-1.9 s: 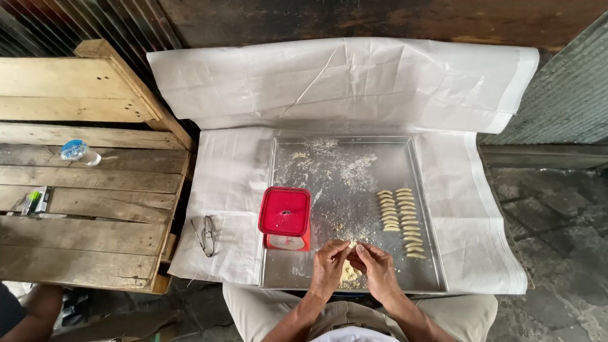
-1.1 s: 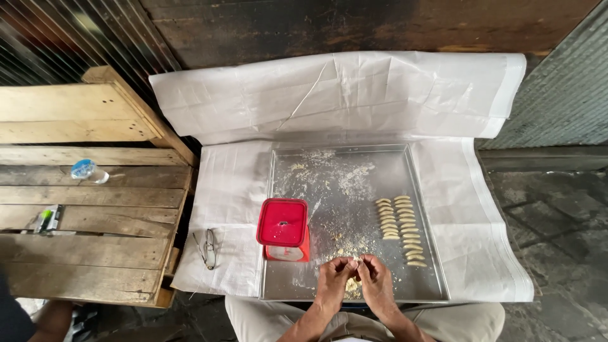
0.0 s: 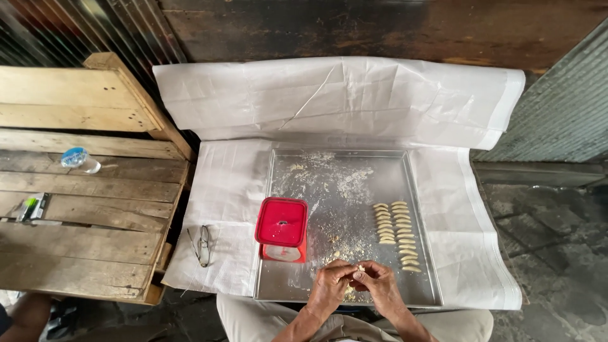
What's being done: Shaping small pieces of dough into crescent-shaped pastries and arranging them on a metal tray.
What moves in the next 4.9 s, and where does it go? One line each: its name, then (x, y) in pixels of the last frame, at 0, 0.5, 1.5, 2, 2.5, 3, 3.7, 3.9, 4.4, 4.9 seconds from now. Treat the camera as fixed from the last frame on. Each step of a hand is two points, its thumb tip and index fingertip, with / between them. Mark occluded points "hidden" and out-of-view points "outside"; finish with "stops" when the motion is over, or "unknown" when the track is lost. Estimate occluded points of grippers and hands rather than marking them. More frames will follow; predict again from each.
small pale piece of dough: (360, 269) (346, 267) (345, 262) (354, 254) (339, 257) (344, 255) (353, 236) (356, 242) (358, 245) (357, 250)
left hand: (352, 273)/(359, 267) (348, 274)/(350, 266) (347, 266)/(349, 257) (352, 260)/(351, 247) (338, 255)/(345, 259) (340, 251)/(347, 262) (352, 236)/(352, 236) (356, 242)/(356, 242) (353, 241)/(356, 240) (355, 244)/(358, 251)
right hand: (356, 275)/(352, 269) (348, 271)/(341, 272) (353, 267)/(351, 260) (357, 257)/(353, 249) (349, 265)/(343, 255) (348, 257)/(347, 259) (357, 238)/(355, 226) (361, 244)/(358, 238) (360, 246)/(360, 239) (361, 249)/(361, 248)

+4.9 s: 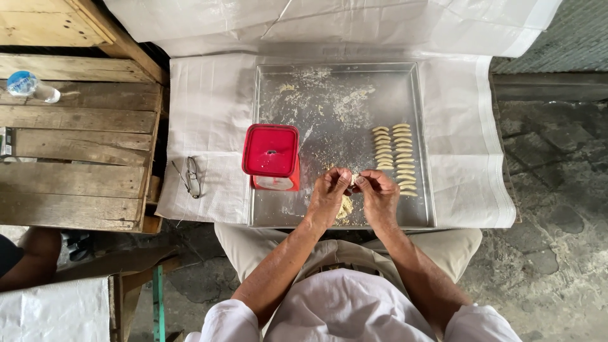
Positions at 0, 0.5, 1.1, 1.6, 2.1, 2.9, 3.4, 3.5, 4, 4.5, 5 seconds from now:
small pale piece of dough: (354, 179) (354, 176) (352, 185) (354, 187) (347, 184) (346, 185) (346, 185) (349, 188) (346, 192) (355, 185) (353, 186)
left hand: (352, 172)/(355, 179) (351, 173)/(356, 169) (347, 179)/(350, 190) (351, 183)/(355, 178) (346, 184)/(347, 178) (341, 183)/(346, 181) (344, 183)/(348, 178) (345, 184)/(350, 180) (341, 184)/(345, 192) (346, 185)/(350, 182) (349, 183)/(353, 186)
right hand: (358, 177)/(359, 175) (356, 178)/(354, 178) (349, 189)/(350, 177) (355, 187)/(358, 190) (354, 189)/(352, 182) (349, 183)/(353, 183) (344, 189)/(341, 190) (345, 190)/(342, 193) (344, 194)/(346, 181) (355, 186)/(354, 188) (358, 186)/(355, 179)

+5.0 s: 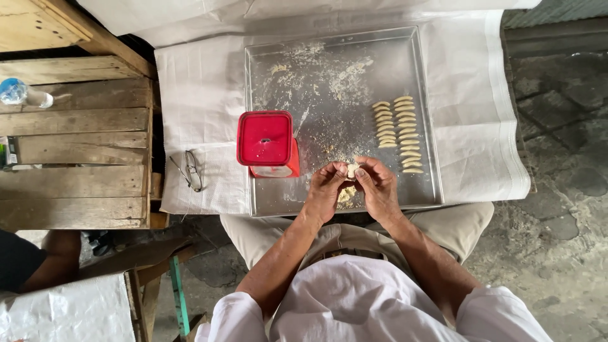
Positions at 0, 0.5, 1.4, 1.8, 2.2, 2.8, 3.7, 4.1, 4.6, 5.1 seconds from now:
small pale piece of dough: (351, 170) (346, 168) (337, 173) (342, 175) (351, 175) (347, 168) (344, 177) (344, 172) (343, 185) (351, 177)
left hand: (348, 167)/(352, 169) (341, 167)/(344, 166) (329, 169)/(336, 172) (341, 169)/(343, 171) (349, 172)/(354, 172) (347, 172)/(351, 160) (340, 182)/(340, 171) (342, 172)/(346, 169) (342, 176)/(343, 184) (349, 172)/(357, 168)
right hand: (357, 169)/(353, 162) (349, 170)/(348, 165) (340, 175)/(342, 167) (345, 177)/(343, 166) (354, 172)/(351, 170) (352, 168)/(354, 171) (345, 176)/(346, 171) (343, 172)/(345, 169) (345, 182)/(347, 181) (347, 178)/(344, 185)

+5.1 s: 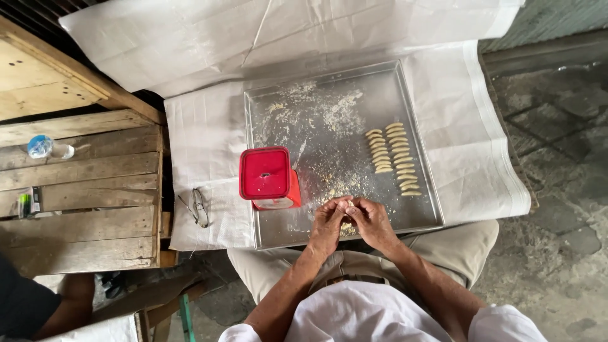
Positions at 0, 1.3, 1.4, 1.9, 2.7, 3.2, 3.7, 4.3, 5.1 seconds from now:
small pale piece of dough: (350, 204) (335, 208) (337, 208) (346, 206) (344, 202) (329, 204) (334, 206) stops
left hand: (347, 200)/(354, 195) (326, 204)/(333, 211) (329, 204)/(336, 216) (342, 204)/(348, 207) (335, 202)/(348, 210) (325, 206)/(326, 209) (327, 205)/(332, 212) (337, 205)/(339, 211) (332, 205)/(341, 203)
right hand: (346, 206)/(344, 213) (340, 209)/(338, 200) (343, 209)/(342, 201) (350, 209)/(347, 206) (348, 199)/(347, 199) (334, 210)/(335, 193) (341, 200)/(338, 199) (345, 206)/(345, 195) (341, 204)/(335, 198)

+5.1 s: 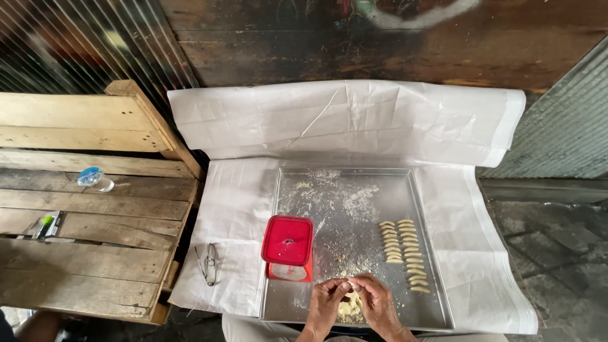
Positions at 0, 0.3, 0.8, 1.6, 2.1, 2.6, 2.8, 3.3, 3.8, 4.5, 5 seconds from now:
small pale piece of dough: (351, 284) (348, 285) (351, 278) (354, 283) (360, 282) (356, 281) (356, 279) (360, 288) (359, 287) (366, 278) (359, 290)
left hand: (350, 284)/(357, 284) (347, 283)/(352, 284) (351, 280)/(349, 278) (356, 276)/(359, 279) (359, 281)/(358, 284) (355, 283)/(359, 276) (355, 278)/(358, 282) (355, 283)/(359, 292) (359, 285)/(361, 291) (363, 284)/(370, 275) (358, 291)/(367, 286)
right hand: (356, 286)/(349, 279) (353, 289)/(349, 282) (357, 286)/(355, 272) (355, 284)/(357, 277) (363, 283)/(359, 279) (358, 284)/(356, 289) (358, 282)/(363, 275) (359, 287)/(361, 286) (361, 289)/(355, 283) (366, 285)/(358, 290) (360, 298)/(355, 297)

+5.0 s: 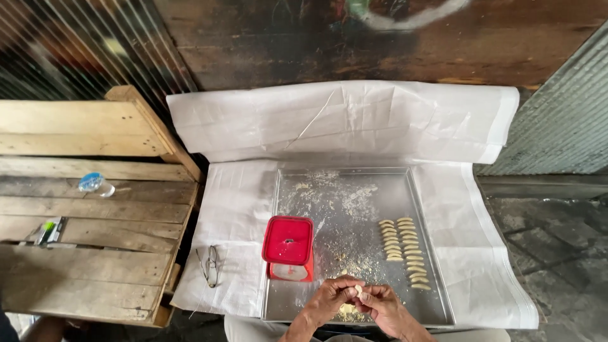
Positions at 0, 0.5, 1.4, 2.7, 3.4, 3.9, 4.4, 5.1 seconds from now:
left hand: (357, 290)/(365, 284) (349, 287)/(353, 282) (360, 287)/(367, 291) (351, 284)/(353, 288) (358, 288)/(359, 274) (357, 285)/(357, 284) (351, 278)/(356, 277) (354, 285)/(357, 279)
right hand: (359, 297)/(354, 296) (354, 289)/(355, 282) (360, 285)/(359, 288) (355, 286)/(350, 277) (361, 284)/(359, 277) (358, 284)/(356, 283) (357, 282)/(355, 278) (354, 283)/(352, 279)

